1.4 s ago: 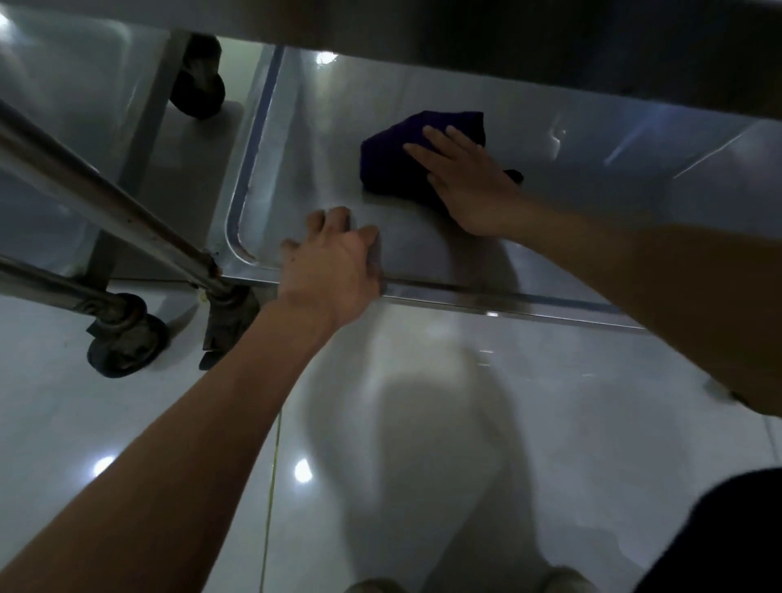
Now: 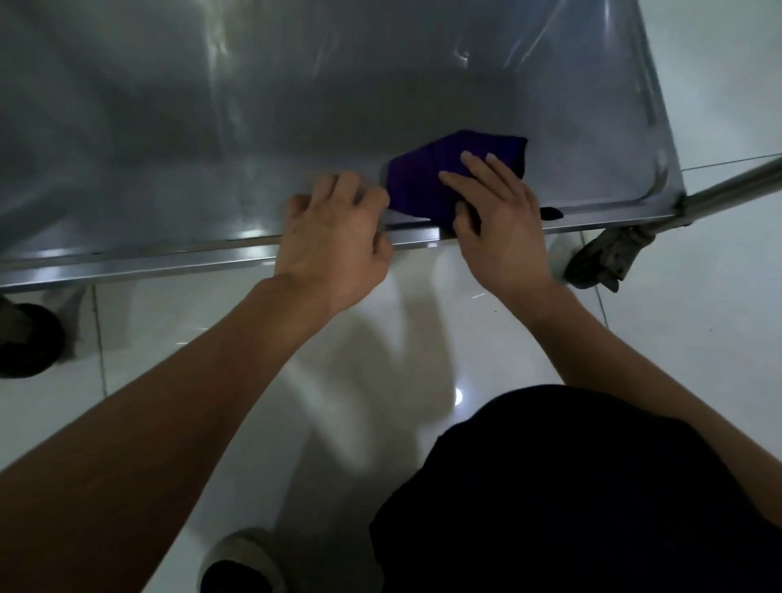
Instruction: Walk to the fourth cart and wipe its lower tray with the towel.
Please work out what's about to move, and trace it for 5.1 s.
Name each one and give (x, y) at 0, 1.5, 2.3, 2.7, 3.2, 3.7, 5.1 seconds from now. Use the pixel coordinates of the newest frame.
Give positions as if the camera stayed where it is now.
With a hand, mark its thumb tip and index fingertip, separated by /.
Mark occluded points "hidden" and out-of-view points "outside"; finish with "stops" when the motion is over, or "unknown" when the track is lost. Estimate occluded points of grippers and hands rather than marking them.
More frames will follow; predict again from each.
purple towel: (455, 175) (368, 132) (576, 106) (608, 102) (487, 84) (350, 82) (594, 166)
left hand: (378, 233)/(375, 201) (323, 230)/(320, 193) (442, 200)/(434, 173) (439, 202)/(433, 176) (350, 186)/(347, 158) (343, 187)/(335, 157) (451, 204)/(449, 157)
right hand: (465, 205)/(451, 173) (378, 173)/(350, 127) (584, 132)/(576, 91) (610, 125)/(603, 87) (494, 106)/(479, 63) (365, 106)/(335, 71) (597, 193)/(593, 161)

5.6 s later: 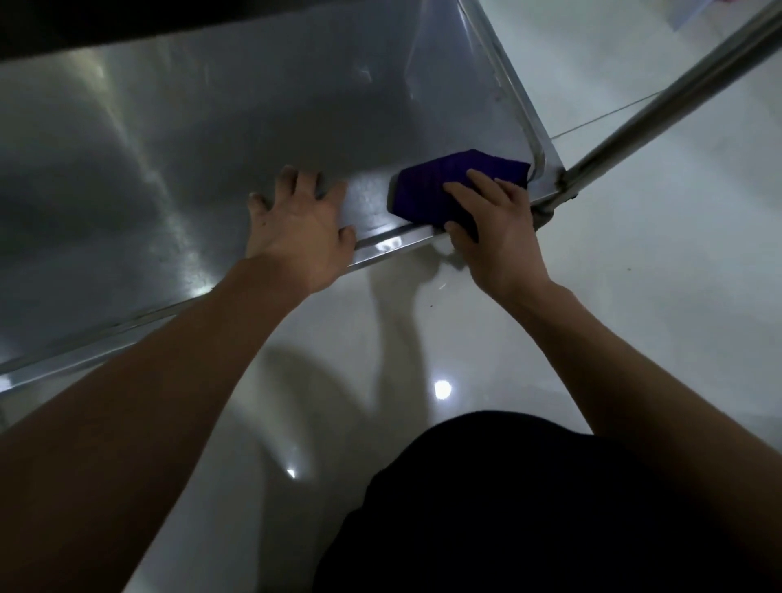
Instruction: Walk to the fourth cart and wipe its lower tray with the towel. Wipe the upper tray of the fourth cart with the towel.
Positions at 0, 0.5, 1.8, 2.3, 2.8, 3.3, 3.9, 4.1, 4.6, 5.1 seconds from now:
purple towel: (457, 186) (495, 244) hidden hidden hidden hidden hidden hidden hidden hidden
left hand: (347, 227)/(336, 183) (441, 230)/(435, 198) unknown
right hand: (455, 222)/(454, 184) (516, 276)/(502, 245) unknown

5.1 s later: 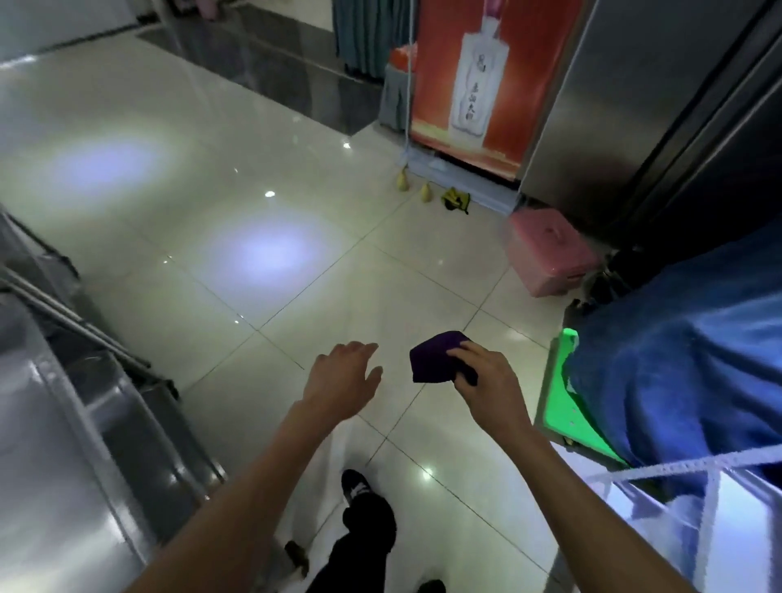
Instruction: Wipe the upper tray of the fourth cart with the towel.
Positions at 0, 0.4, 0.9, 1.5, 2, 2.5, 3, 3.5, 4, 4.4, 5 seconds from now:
purple towel: (441, 357) (329, 262) (245, 210) (118, 252) (133, 290) (195, 347) (245, 423) (250, 479) (243, 521) (243, 528) (257, 563)
left hand: (378, 366)/(373, 342) (287, 279)/(279, 264) (211, 230)/(197, 225) (104, 283)/(92, 288) (143, 321)/(128, 337) (221, 364)/(212, 384) (278, 446)/(274, 462) (280, 492)/(272, 508) (282, 520)/(278, 531) (283, 532)/(276, 548) (290, 537)/(279, 553)
right hand: (462, 381)/(450, 355) (350, 273)/(336, 256) (265, 212)/(247, 204) (141, 242)/(118, 246) (146, 275)/(127, 285) (201, 330)/(188, 344) (248, 406)/(237, 421) (251, 463)/(243, 479) (243, 506)/(235, 521) (245, 519)/(235, 535) (263, 551)/(257, 572)

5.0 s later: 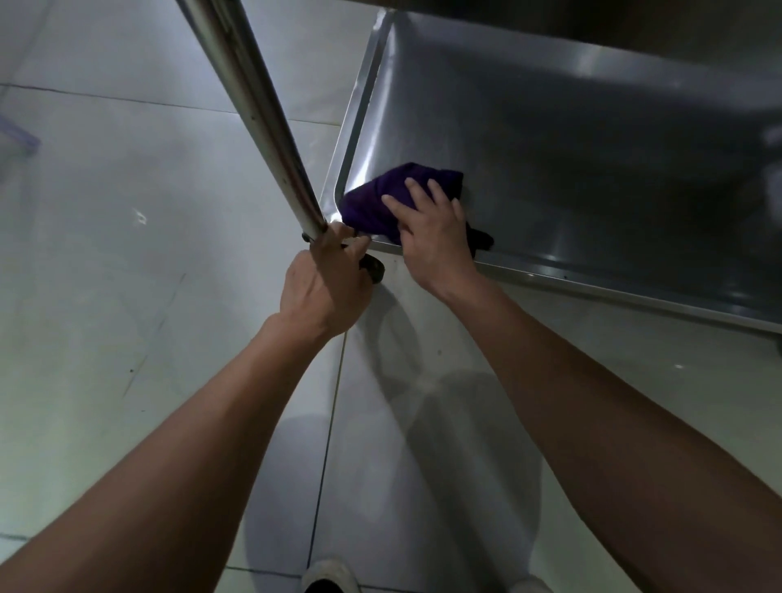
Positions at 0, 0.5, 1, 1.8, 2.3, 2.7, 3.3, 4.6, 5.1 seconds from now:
purple towel: (401, 200) (472, 213) (656, 249) (487, 193) (375, 166) (511, 181) (657, 205) (450, 115) (637, 166)
left hand: (366, 268)/(369, 234) (412, 264)/(413, 244) (546, 279)/(545, 263) (402, 229)/(392, 225) (379, 247)/(380, 231) (468, 241)/(464, 224) (550, 235)/(544, 224) (439, 222)/(438, 187) (589, 259)/(591, 242)
right hand: (402, 222)/(389, 191) (481, 232)/(471, 201) (665, 272)/(660, 237) (495, 219)/(482, 177) (387, 182)/(364, 155) (523, 199)/(507, 168) (661, 226)/(662, 188) (463, 126)/(447, 100) (647, 186)/(643, 154)

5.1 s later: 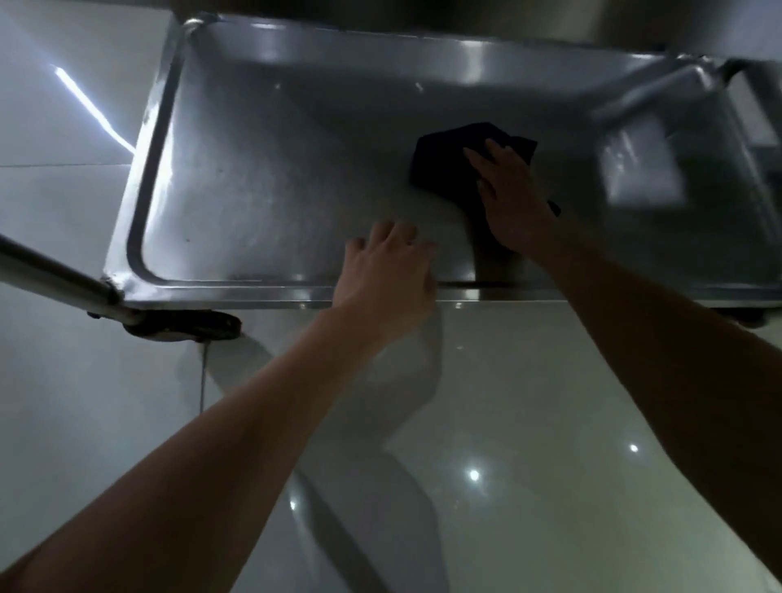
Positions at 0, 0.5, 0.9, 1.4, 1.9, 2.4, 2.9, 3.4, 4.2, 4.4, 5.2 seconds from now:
purple towel: (469, 161) (498, 245) (501, 254) (508, 242) (661, 240) (749, 242) (628, 214) (491, 199) (751, 200) (748, 199) (487, 171)
left hand: (430, 271)/(433, 250) (449, 316)/(450, 283) (441, 329)/(452, 280) (456, 287)/(448, 276) (594, 279)/(584, 257) (646, 277)/(639, 263) (505, 257)/(493, 241) (467, 259)/(454, 238) (649, 249)/(638, 243) (649, 248)/(636, 242) (463, 244)/(454, 234)
right hand: (482, 180)/(473, 149) (511, 278)/(502, 233) (550, 309)/(537, 257) (500, 265)/(475, 231) (652, 255)/(628, 224) (736, 246)/(740, 216) (620, 222)/(615, 187) (489, 211)/(476, 177) (752, 207)/(752, 180) (743, 202)/(745, 176) (483, 178)/(470, 147)

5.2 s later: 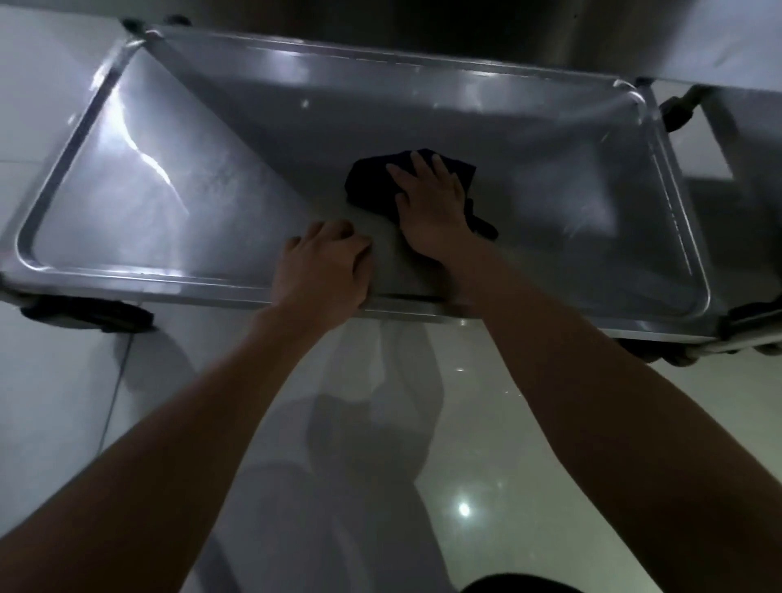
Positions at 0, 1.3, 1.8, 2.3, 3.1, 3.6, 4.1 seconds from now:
purple towel: (408, 185) (649, 161) (673, 255) (613, 278) (299, 260) (143, 399) hidden
left hand: (363, 253)/(362, 243) (561, 258)/(542, 250) (552, 270)/(541, 247) (466, 318)/(449, 278) (227, 325)/(228, 284) outside unknown
right hand: (400, 191)/(392, 160) (644, 164)/(648, 138) (670, 267)/(671, 236) (599, 294)/(610, 259) (280, 289)/(287, 239) (208, 460)/(175, 369) unknown

